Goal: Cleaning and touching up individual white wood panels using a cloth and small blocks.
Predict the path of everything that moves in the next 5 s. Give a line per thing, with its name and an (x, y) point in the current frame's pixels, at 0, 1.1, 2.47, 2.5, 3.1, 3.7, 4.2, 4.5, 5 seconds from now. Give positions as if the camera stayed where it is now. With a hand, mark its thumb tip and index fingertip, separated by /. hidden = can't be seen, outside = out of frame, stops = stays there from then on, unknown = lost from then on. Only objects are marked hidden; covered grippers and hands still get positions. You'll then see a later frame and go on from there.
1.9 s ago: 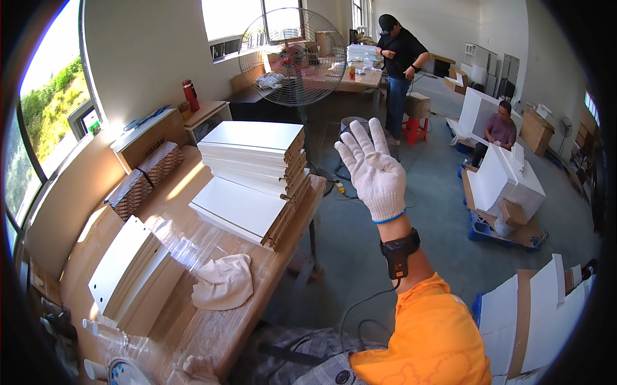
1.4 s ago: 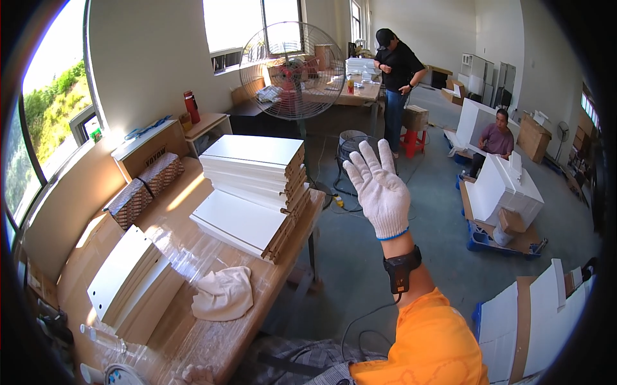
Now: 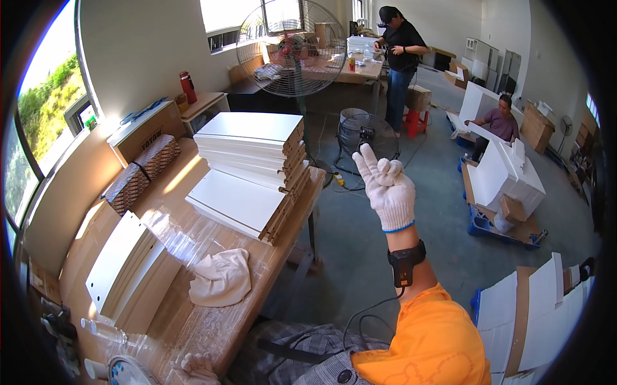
right hand: (385, 172)/(394, 174) (393, 164)/(396, 179) (399, 156)/(406, 171) (399, 156)/(406, 170) (400, 150)/(406, 163) (397, 155)/(403, 167) (394, 158)/(400, 170) (393, 159)/(399, 170) (397, 150)/(404, 159)

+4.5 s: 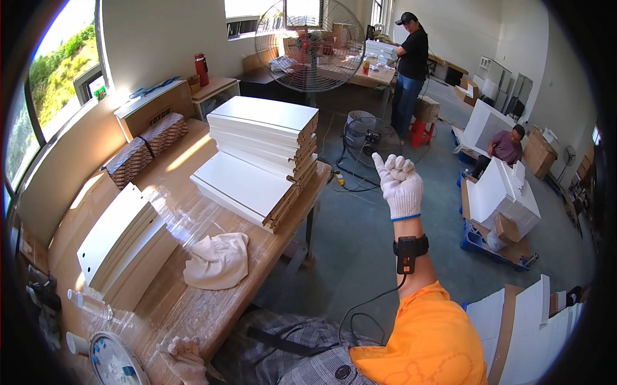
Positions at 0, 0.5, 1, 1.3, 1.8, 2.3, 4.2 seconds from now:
white wood panel with groove and holes: (110, 229) (110, 229) (110, 229) (110, 229) (110, 229) (112, 233) (193, 374)
white wiping cloth: (217, 262) (217, 262) (217, 262) (217, 262) (217, 262) (217, 262) (212, 375)
left hand: (158, 347)/(174, 352) (158, 346)/(174, 349) (160, 349)/(176, 353) (159, 350)/(176, 352) (168, 349)/(184, 343) (166, 342)/(181, 334) outside
right hand: (403, 162)/(407, 173) (408, 154)/(413, 163) (401, 171)/(408, 174) (337, 197)/(341, 196) (125, 261)/(111, 219) (134, 241)/(118, 222) (214, 381)/(192, 374)

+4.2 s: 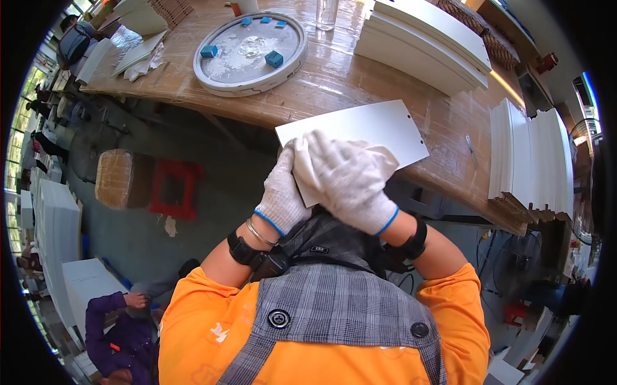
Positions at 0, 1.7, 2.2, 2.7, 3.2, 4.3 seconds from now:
white wood panel with groove and holes: (352, 142) (390, 146) (378, 163) (360, 162) (361, 154) (364, 161)
white wiping cloth: (337, 160) (453, 89) (323, 169) (425, 114) (352, 166) (412, 144)
left hand: (290, 142)/(322, 138) (330, 179)/(338, 155) (315, 187)/(322, 167) (304, 173)/(309, 153) (282, 137)/(331, 136) (339, 187)/(345, 159)
right hand: (339, 166)/(339, 137) (462, 105)/(464, 92) (343, 182)/(344, 136) (428, 122)/(433, 102) (363, 181)/(355, 143) (329, 140)/(357, 126)

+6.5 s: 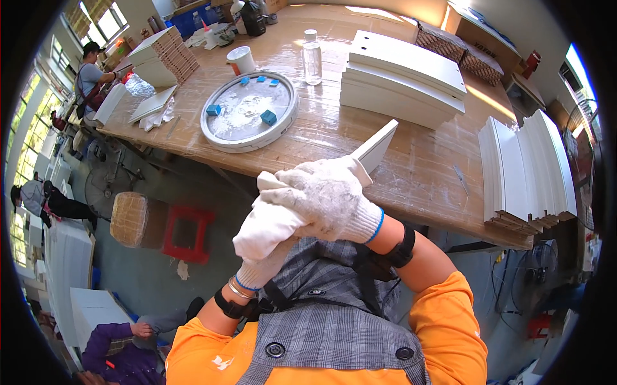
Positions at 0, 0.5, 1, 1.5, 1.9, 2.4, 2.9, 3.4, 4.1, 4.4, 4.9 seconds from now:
white wood panel with groove and holes: (345, 175) (309, 180) (302, 192) (294, 206) (290, 206) (294, 214) (293, 213) (298, 206) (300, 204) (298, 203) (294, 203)
white wiping cloth: (275, 217) (426, 121) (428, 161) stops
small blue block: (268, 117) (268, 117) (268, 117) (268, 117) (268, 117) (271, 116) (276, 130) (330, 130) (339, 142) (338, 141) hidden
left hand: (297, 234)/(293, 212) (272, 225)/(266, 205) (258, 236)/(259, 228) (264, 248)/(265, 237) (266, 245)/(268, 235) (267, 250)/(272, 236) (263, 251)/(263, 233) (267, 246)/(269, 232) (270, 242)/(276, 231) stops
right hand: (302, 218)/(275, 186) (423, 136)/(429, 118) (391, 174)/(398, 157) (363, 173)/(364, 154) (321, 152)/(323, 138) (272, 123)/(280, 109) (284, 134)/(283, 121) (345, 124)/(335, 120) (354, 133)/(342, 132) (350, 137)/(338, 135) (353, 140)/(343, 133)

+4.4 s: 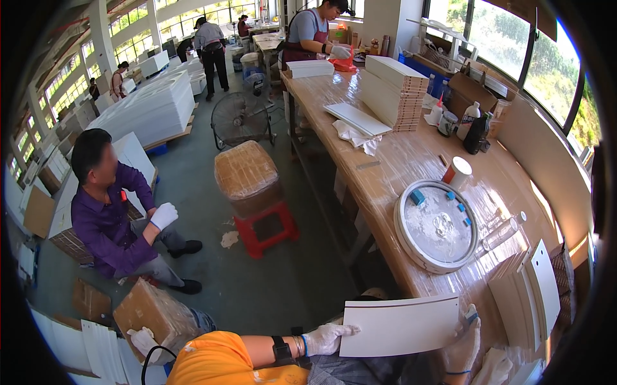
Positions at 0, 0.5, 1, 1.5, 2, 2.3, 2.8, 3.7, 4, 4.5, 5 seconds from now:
small blue block: (470, 316) hidden hidden hidden hidden hidden hidden (471, 247) (453, 227) (446, 226) (450, 223)
right hand: (477, 319)/(470, 308) (475, 321)/(472, 307) (478, 326)/(473, 310) (478, 328)/(474, 311) (478, 327)/(474, 310) (478, 326)/(475, 309) (479, 327)/(476, 310) (471, 250)/(479, 238) (454, 233)/(456, 219) (448, 233)/(448, 218) (450, 231)/(452, 216)

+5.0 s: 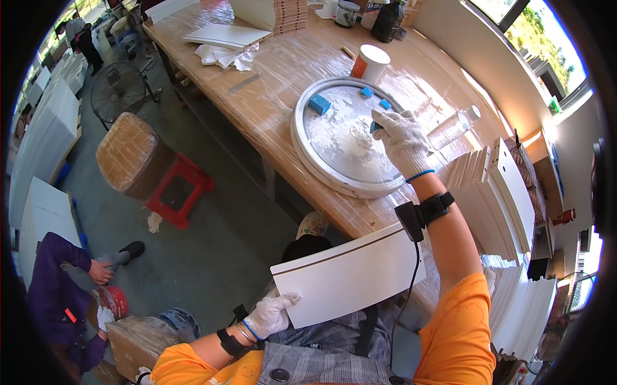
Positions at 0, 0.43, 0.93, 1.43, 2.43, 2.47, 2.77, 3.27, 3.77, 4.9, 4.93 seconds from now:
white wood panel with groove and holes: (349, 276) (350, 277) (350, 276) (352, 270) (352, 281) (352, 280) (339, 273) (339, 283) (337, 281) (331, 272) (331, 272)
small blue block: (376, 127) (376, 132) (393, 134) (393, 135) (441, 267) (441, 269) (449, 277) (438, 260) (439, 281) (423, 275) (425, 275)
left hand: (296, 299)/(302, 281) (298, 298)/(305, 280) (298, 294)/(305, 278) (297, 288)/(307, 279) (307, 305)/(318, 295) (308, 305)/(318, 297) (288, 301)/(296, 296) (280, 300)/(292, 295) (276, 298)/(289, 292) stops
right hand: (379, 135)/(376, 116) (380, 138)/(376, 119) (391, 140)/(392, 123) (396, 142)/(398, 126) (457, 267)/(452, 252) (457, 270)/(452, 255) (464, 282)/(456, 263) (445, 265)/(444, 248) (440, 286)/(449, 268) (421, 282)/(435, 265) (421, 281)/(436, 265)

